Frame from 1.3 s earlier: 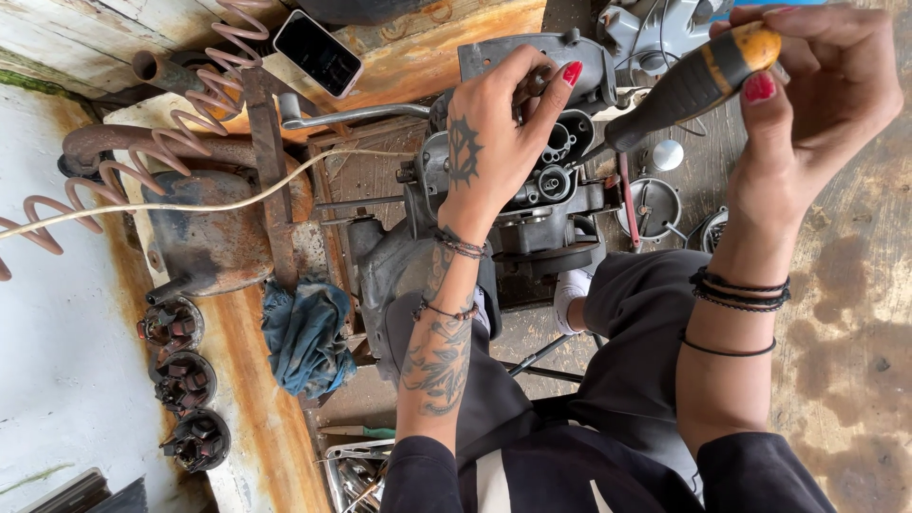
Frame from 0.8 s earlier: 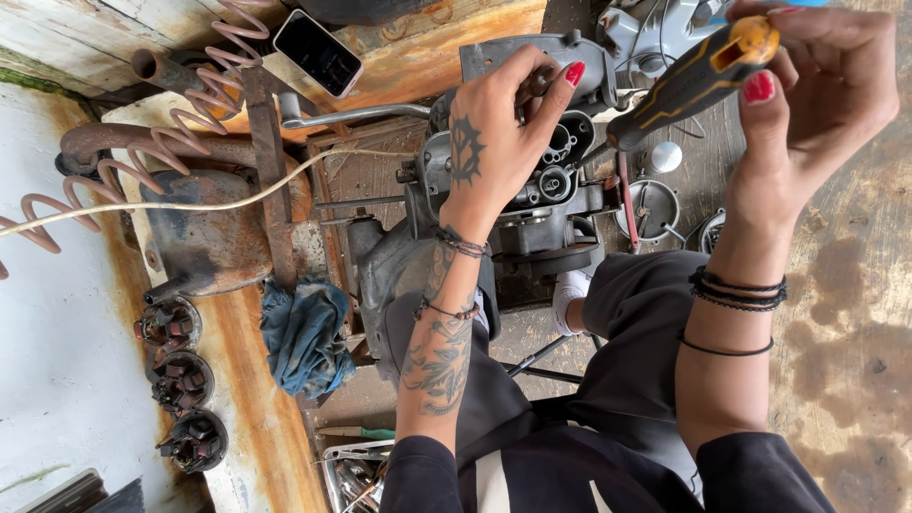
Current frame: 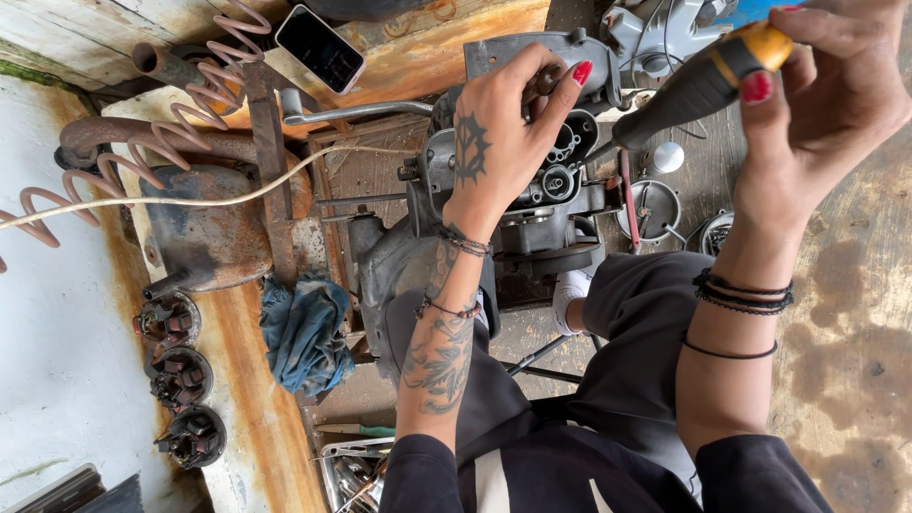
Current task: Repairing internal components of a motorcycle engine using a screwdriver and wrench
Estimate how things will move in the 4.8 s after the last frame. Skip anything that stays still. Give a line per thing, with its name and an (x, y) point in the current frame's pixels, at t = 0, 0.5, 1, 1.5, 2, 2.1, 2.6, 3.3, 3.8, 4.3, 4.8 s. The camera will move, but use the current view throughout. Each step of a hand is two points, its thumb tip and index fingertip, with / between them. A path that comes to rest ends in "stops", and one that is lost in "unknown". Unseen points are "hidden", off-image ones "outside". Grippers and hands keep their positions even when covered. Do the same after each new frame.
right hand: (766, 70)/(779, 28) (768, 66)/(798, 25) (758, 88)/(794, 34) (727, 90)/(789, 32) (734, 73)/(782, 41) (765, 73)/(788, 33) (774, 62)/(788, 30) (747, 76)/(781, 46) (759, 76)/(788, 27) (775, 69)/(791, 25) (738, 93)/(793, 35)

